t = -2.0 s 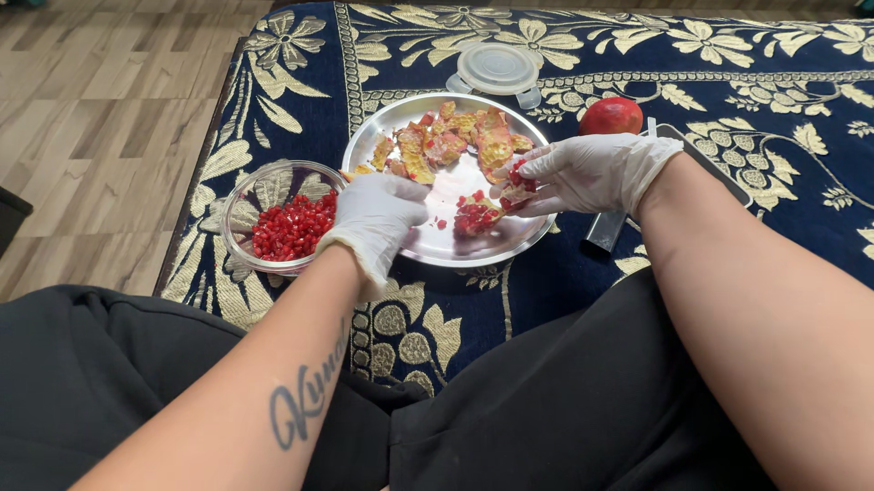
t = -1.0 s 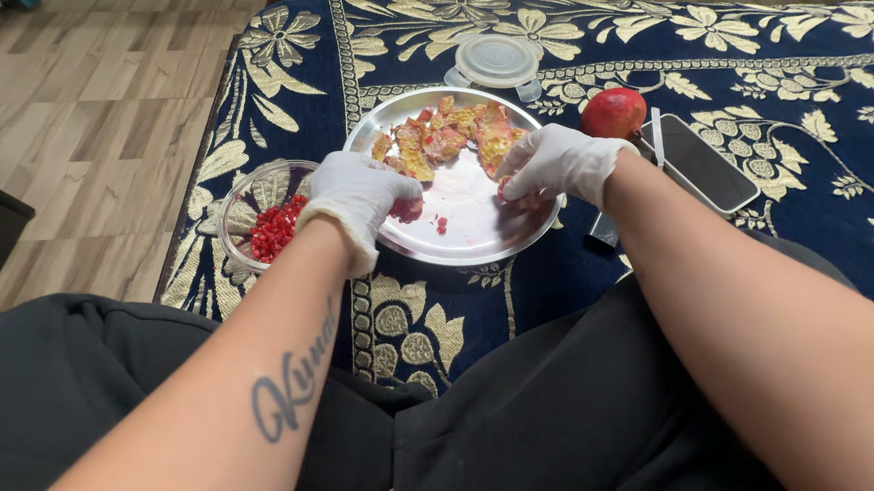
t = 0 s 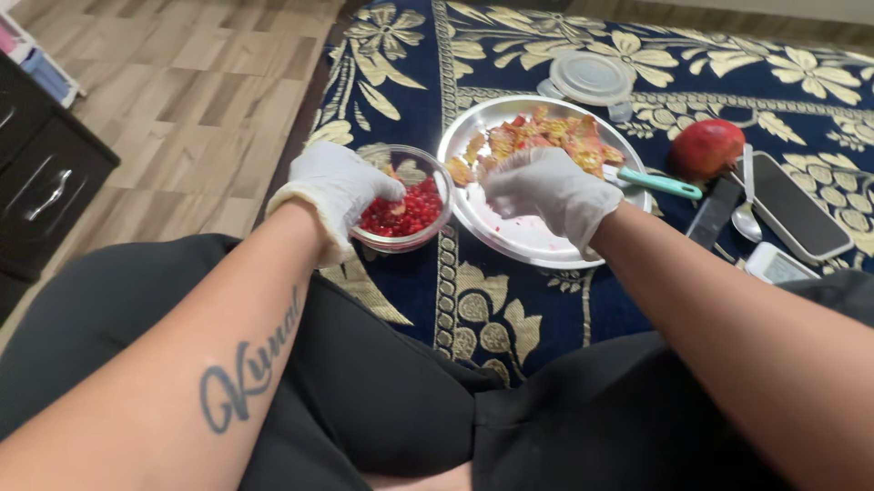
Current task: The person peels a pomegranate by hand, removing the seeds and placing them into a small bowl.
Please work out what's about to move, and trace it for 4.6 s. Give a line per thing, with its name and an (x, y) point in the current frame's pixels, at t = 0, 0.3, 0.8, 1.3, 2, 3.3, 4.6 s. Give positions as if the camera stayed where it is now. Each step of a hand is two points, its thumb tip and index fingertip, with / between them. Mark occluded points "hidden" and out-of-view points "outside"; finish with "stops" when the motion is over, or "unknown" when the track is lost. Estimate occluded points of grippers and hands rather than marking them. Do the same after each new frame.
pomegranate piece with yellow rind: (393, 195) (400, 200) (397, 195) (404, 195) (415, 173) (419, 158) (420, 143)
left hand: (399, 197)/(370, 193) (404, 202)/(370, 196) (405, 205)/(378, 195) (401, 177)/(384, 179) (398, 153)/(395, 147) (404, 145)/(404, 149) (432, 160)/(436, 137)
right hand: (490, 194)/(492, 192) (502, 181)/(499, 172) (513, 203)/(509, 202) (446, 200)/(428, 188) (424, 169)/(421, 164) (430, 146)/(439, 145) (439, 138)/(441, 137)

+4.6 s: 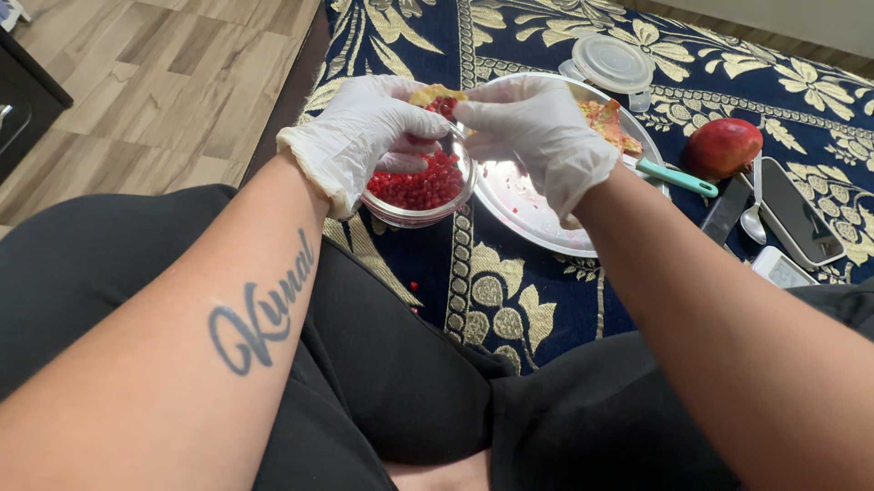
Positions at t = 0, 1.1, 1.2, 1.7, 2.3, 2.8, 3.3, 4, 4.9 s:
pomegranate piece with yellow rind: (436, 106) (416, 119) (416, 117) (409, 106) (438, 123) (443, 116) (446, 119) (447, 107) (458, 113)
left hand: (447, 126)/(452, 102) (426, 121)/(422, 123) (428, 117)/(424, 120) (413, 111)/(417, 105) (420, 129)/(423, 114) (428, 121)/(422, 113) (427, 113)/(426, 97) (412, 104)/(418, 93) (435, 108)/(437, 102)
right hand: (458, 102)/(458, 102) (438, 273)/(425, 268) (443, 268)/(430, 261) (444, 136)/(434, 119) (454, 121)/(457, 118) (456, 115)/(457, 122) (450, 121)/(447, 119) (462, 109)/(455, 105) (464, 133)/(464, 108)

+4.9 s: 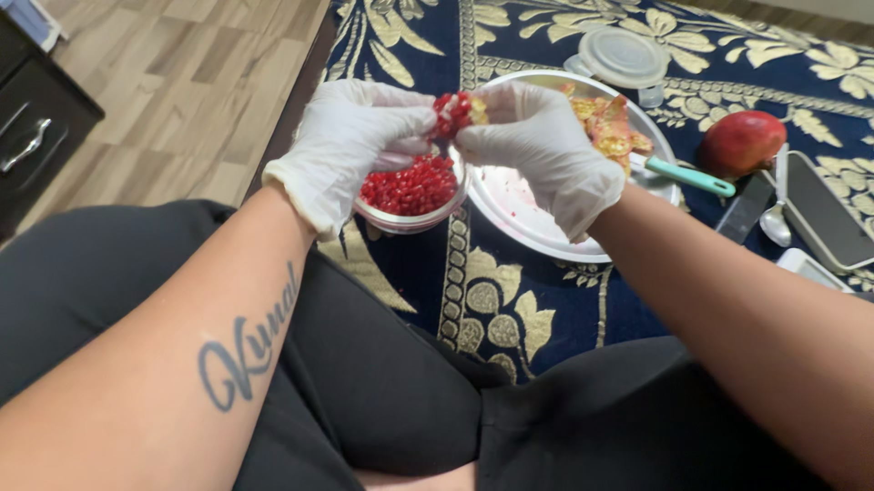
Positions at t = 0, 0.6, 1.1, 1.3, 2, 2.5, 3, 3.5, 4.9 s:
pomegranate piece with yellow rind: (456, 116) (455, 122) (462, 107) (467, 99) (456, 113) (450, 129) (449, 131) (449, 121) (452, 116)
left hand: (431, 113)/(434, 106) (427, 110)/(426, 112) (410, 103)/(418, 90) (414, 96)/(420, 89) (433, 94)/(432, 102) (434, 114)/(436, 121) (425, 116)/(430, 114) (417, 105)/(430, 101) (429, 94)/(440, 110)
right hand: (463, 136)/(463, 111) (460, 129)/(451, 119) (474, 109)/(464, 107) (479, 98)/(474, 97) (469, 121)/(457, 109) (462, 112)/(458, 119) (467, 112)/(454, 122) (470, 105)/(460, 114) (473, 106)/(451, 112)

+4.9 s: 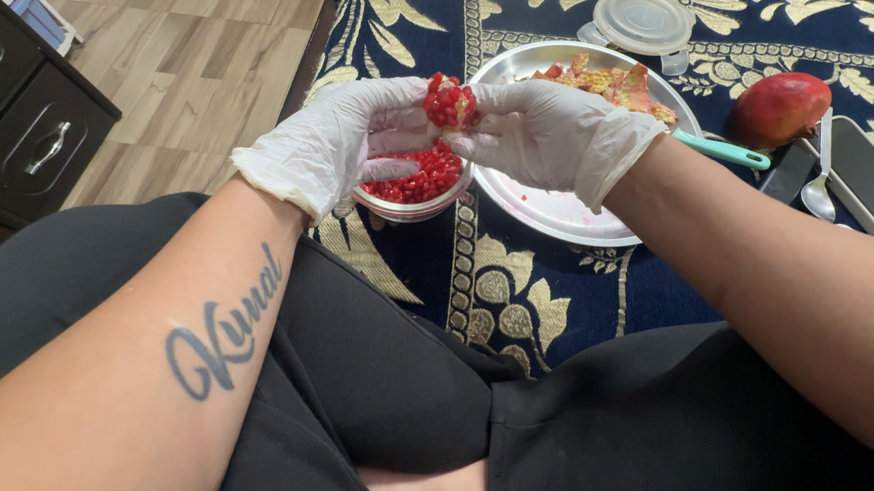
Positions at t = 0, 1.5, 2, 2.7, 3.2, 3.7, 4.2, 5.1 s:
left hand: (421, 82)/(437, 98) (424, 99)/(422, 109) (421, 104)/(424, 109) (425, 96)/(429, 91) (423, 97)/(428, 106) (430, 110)/(434, 115) (419, 103)/(430, 104) (429, 113)/(420, 92)

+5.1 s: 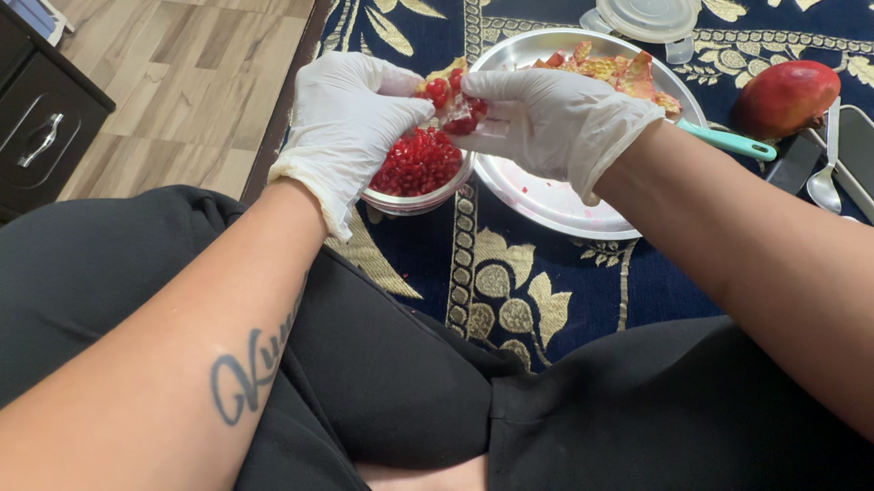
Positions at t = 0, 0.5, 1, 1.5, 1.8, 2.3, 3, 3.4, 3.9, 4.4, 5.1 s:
left hand: (431, 104)/(421, 82) (424, 107)/(430, 87) (419, 102)/(427, 83) (434, 96)/(431, 90) (422, 106)/(428, 90) (415, 89)/(422, 90) (414, 101)/(422, 81) (400, 102)/(410, 69) (422, 89)/(427, 78) (431, 99)/(434, 82) (430, 107)/(423, 83)

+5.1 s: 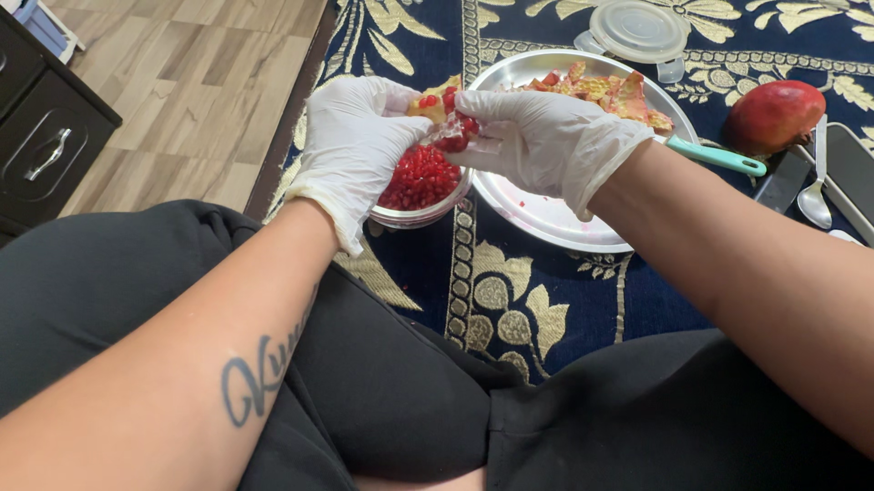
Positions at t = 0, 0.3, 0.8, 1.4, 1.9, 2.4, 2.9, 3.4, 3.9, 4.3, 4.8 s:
pomegranate piece with yellow rind: (445, 116) (448, 113) (452, 113) (443, 117) (444, 108) (451, 106) (416, 96) (431, 97) (427, 100) (436, 108) (439, 118)
left hand: (429, 125)/(422, 102) (424, 119)/(427, 96) (433, 110)/(434, 98) (428, 98)/(430, 102) (419, 125)/(429, 96) (420, 100)/(424, 98) (395, 77)/(393, 80) (417, 81)/(411, 81) (394, 83)/(410, 90) (407, 104)/(417, 85) (426, 101)/(420, 108)
right hand: (466, 93)/(460, 99) (469, 94)/(459, 97) (471, 93)/(461, 99) (462, 101)/(451, 105) (467, 90)/(458, 96) (478, 92)/(464, 94) (465, 98)/(438, 101) (435, 110)/(430, 103) (443, 104)/(417, 96) (455, 100)/(441, 101) (457, 112)/(441, 112)

